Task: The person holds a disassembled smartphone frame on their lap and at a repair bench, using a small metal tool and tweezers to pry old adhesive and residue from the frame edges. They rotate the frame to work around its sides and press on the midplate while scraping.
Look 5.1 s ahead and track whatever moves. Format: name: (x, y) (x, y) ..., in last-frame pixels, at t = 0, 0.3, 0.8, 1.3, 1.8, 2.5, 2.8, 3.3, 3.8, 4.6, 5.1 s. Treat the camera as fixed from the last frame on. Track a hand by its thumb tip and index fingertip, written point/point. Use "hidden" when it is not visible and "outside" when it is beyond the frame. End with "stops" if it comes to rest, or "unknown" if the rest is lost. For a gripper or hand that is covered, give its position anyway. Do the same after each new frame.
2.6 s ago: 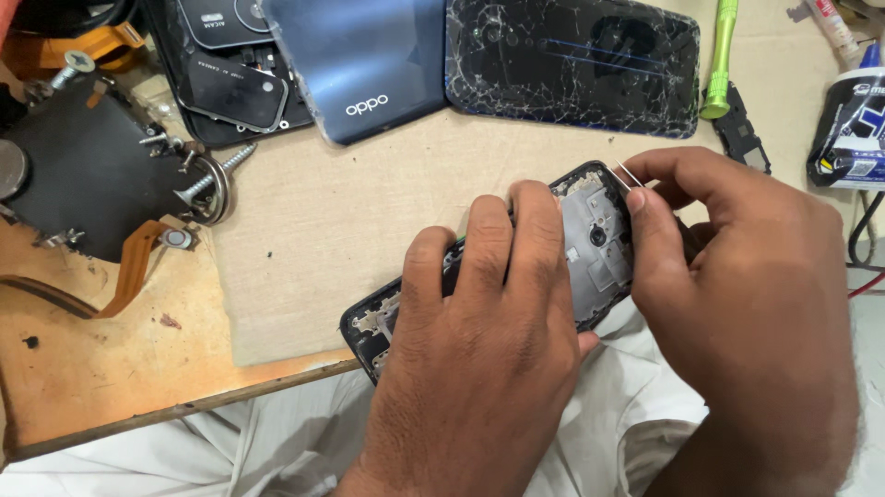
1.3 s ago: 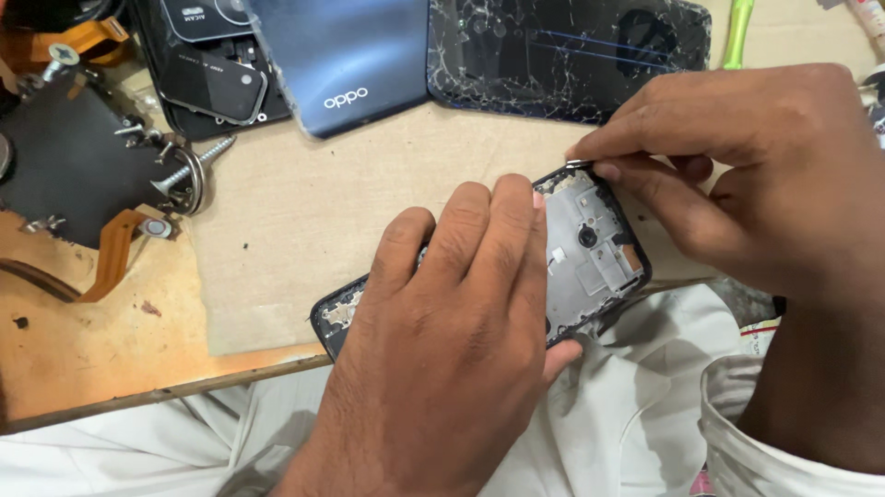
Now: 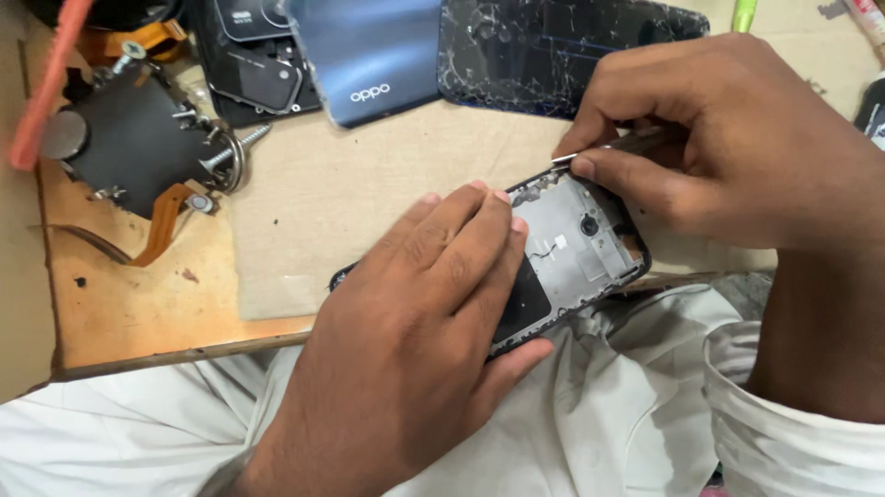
disassembled smartphone frame: (491, 268) (493, 279) (483, 273) (461, 219) (458, 213) stops
metal tweezers: (625, 144) (629, 144) (691, 135) (707, 190) (686, 186) (686, 181) (678, 174) (689, 179) (687, 181) (656, 177) (675, 191)
left hand: (539, 364)/(512, 229) (523, 378)/(493, 249) (513, 376)/(478, 250) (465, 307)/(489, 200) (517, 282)/(539, 212) (522, 282)/(537, 220) stops
right hand: (593, 171)/(589, 158) (578, 170)/(583, 157) (639, 146)/(632, 138) (679, 196)/(656, 154) (671, 197)/(638, 163) (672, 186)/(636, 153) (669, 180)/(626, 147) (676, 182)/(660, 143) (674, 183)/(667, 166) (646, 183)/(639, 169) (659, 195)/(655, 184)

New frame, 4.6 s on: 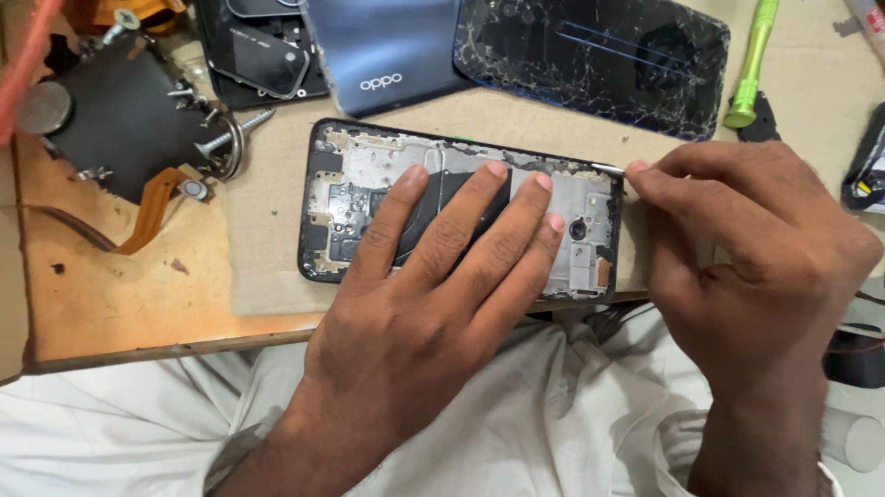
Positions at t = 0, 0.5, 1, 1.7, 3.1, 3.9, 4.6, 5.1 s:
metal tweezers: (666, 186) (684, 202) (684, 204) (682, 189) (656, 175) (638, 174) (686, 208) (697, 205)
right hand: (655, 192)/(650, 178) (667, 205)/(664, 194) (670, 210)/(665, 195) (663, 189)/(659, 178) (668, 196)/(632, 152) (644, 188)/(614, 164) (660, 208)/(658, 174) (661, 193)/(660, 167)

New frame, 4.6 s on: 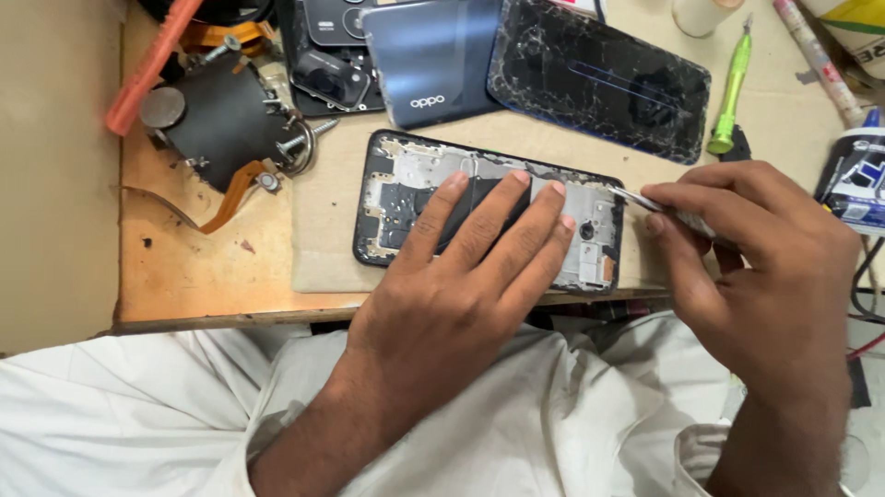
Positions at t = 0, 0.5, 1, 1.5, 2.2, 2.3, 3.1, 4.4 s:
metal tweezers: (678, 217) (687, 214) (687, 218) (688, 211) (683, 209) (680, 209) (661, 191) (659, 186)
right hand: (656, 217)/(654, 187) (657, 203)/(655, 182) (664, 204)/(660, 181) (659, 198)/(657, 179) (651, 198)/(648, 179) (649, 198)/(650, 180) (643, 192)/(640, 172) (645, 195)/(633, 164)

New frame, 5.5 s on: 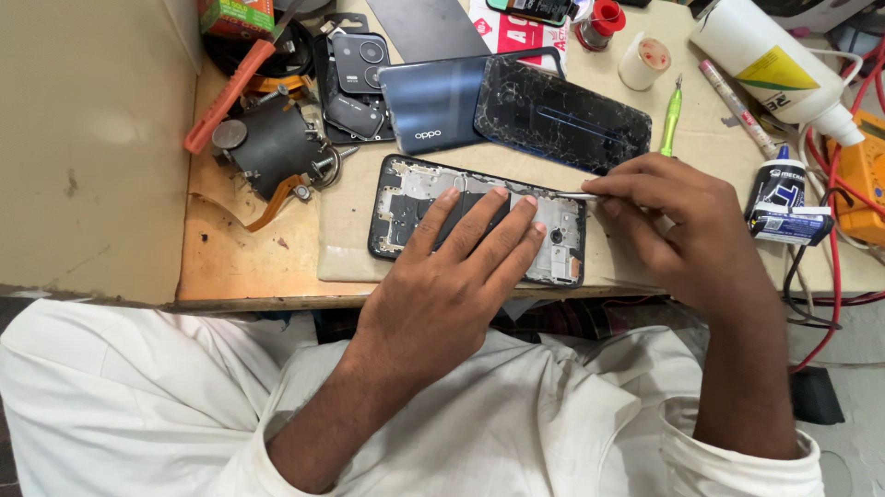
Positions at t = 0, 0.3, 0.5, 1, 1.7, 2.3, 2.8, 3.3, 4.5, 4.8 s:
disassembled smartphone frame: (477, 221) (478, 221) (478, 222) (477, 221) (479, 220) (477, 220) (480, 221) (468, 281) (267, 443) (283, 412)
metal tweezers: (611, 199) (619, 198) (622, 195) (612, 203) (615, 197) (626, 196) (626, 208) (585, 323) outside outside
left hand: (499, 277)/(530, 226) (496, 281)/(530, 226) (494, 282)/(530, 225) (498, 283)/(531, 225) (499, 285)/(531, 223) (499, 284)/(531, 224) (473, 303)/(452, 229) (494, 325)/(507, 325) (118, 473)/(318, 396) (166, 429)/(325, 380)
right hand: (607, 208)/(591, 187) (609, 207)/(603, 182) (610, 200)/(602, 182) (621, 204)/(599, 186) (607, 205)/(596, 185) (616, 195)/(609, 182) (572, 239)/(589, 187) (533, 324)/(562, 299) outside/(457, 496) outside

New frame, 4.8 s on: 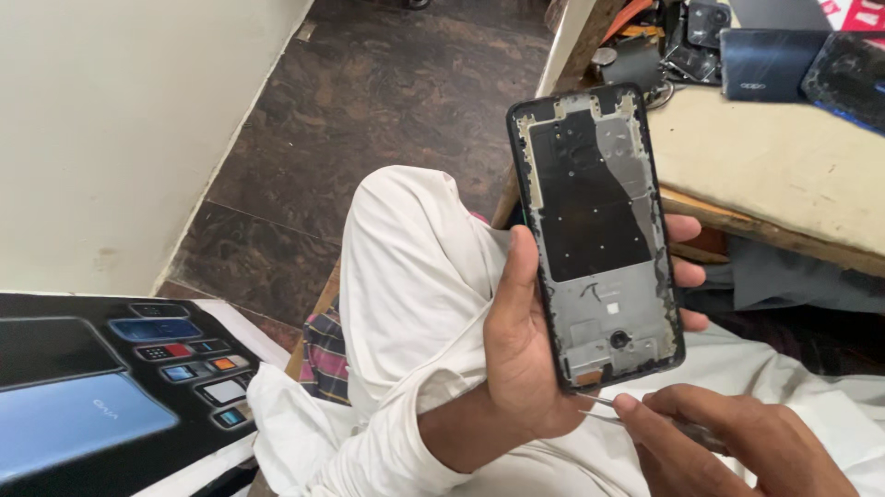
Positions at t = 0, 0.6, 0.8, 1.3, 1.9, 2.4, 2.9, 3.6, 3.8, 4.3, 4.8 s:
disassembled smartphone frame: (595, 240) (586, 244) (588, 248) (592, 248) (561, 239) (553, 238) (546, 241) (535, 249) (537, 251) (550, 253) (559, 260)
metal tweezers: (661, 424) (657, 430) (652, 432) (644, 449) (615, 467) (615, 462) (612, 463) (604, 474) (603, 470) (599, 464) (592, 466)
left hand: (508, 227)/(639, 225) (507, 243)/(628, 231) (503, 236)/(632, 230) (493, 241)/(662, 224) (454, 249)/(627, 204) (454, 252)/(607, 196) (448, 256)/(584, 187) (442, 276)/(564, 191) (445, 279)/(565, 192) (452, 274)/(584, 195) (458, 281)/(620, 236)
right hand: (642, 455)/(627, 408) (644, 478)/(618, 416) (638, 462)/(615, 414) (623, 471)/(603, 422) (602, 495)/(600, 453) (605, 490)/(604, 446) (590, 485)/(590, 441) outside/(577, 446) outside/(566, 445) (568, 476)/(562, 421) (563, 463)/(561, 432)

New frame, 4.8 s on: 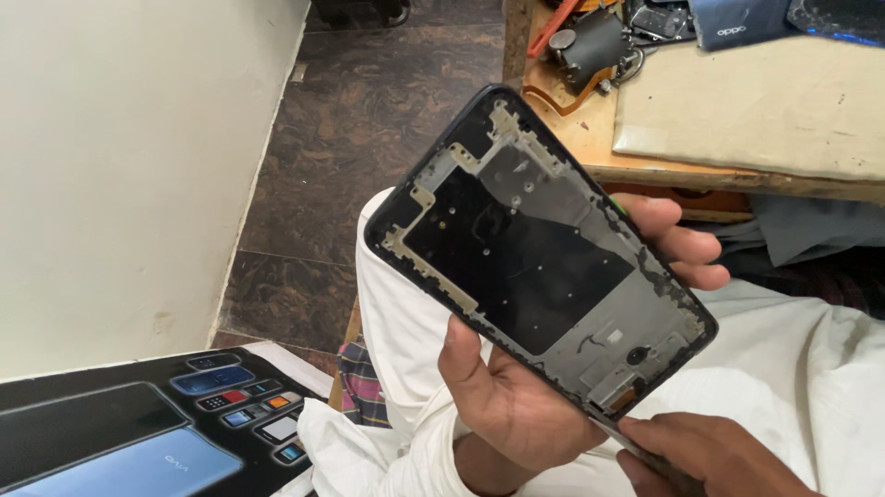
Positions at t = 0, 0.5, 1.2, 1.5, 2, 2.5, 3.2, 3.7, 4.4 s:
disassembled smartphone frame: (545, 262) (557, 271) (548, 251) (537, 248) (532, 249) (550, 244) (600, 277) (660, 318) (745, 169)
metal tweezers: (650, 457) (651, 463) (635, 431) (641, 438) (635, 441) (660, 415) (637, 425) (641, 413) outside
left hand: (443, 303)/(609, 223) (458, 315)/(618, 236) (469, 294)/(588, 211) (459, 298)/(574, 211) (449, 296)/(559, 192) (460, 287)/(578, 198) (506, 307)/(646, 241) (554, 317)/(713, 296) (689, 119)/(793, 133)
right hand: (618, 458)/(611, 426) (621, 451)/(643, 431) (615, 425)/(617, 403) (602, 422)/(622, 387) (612, 420)/(631, 390) (643, 422)/(648, 395) (622, 425)/(633, 395) (617, 385)/(626, 361) outside

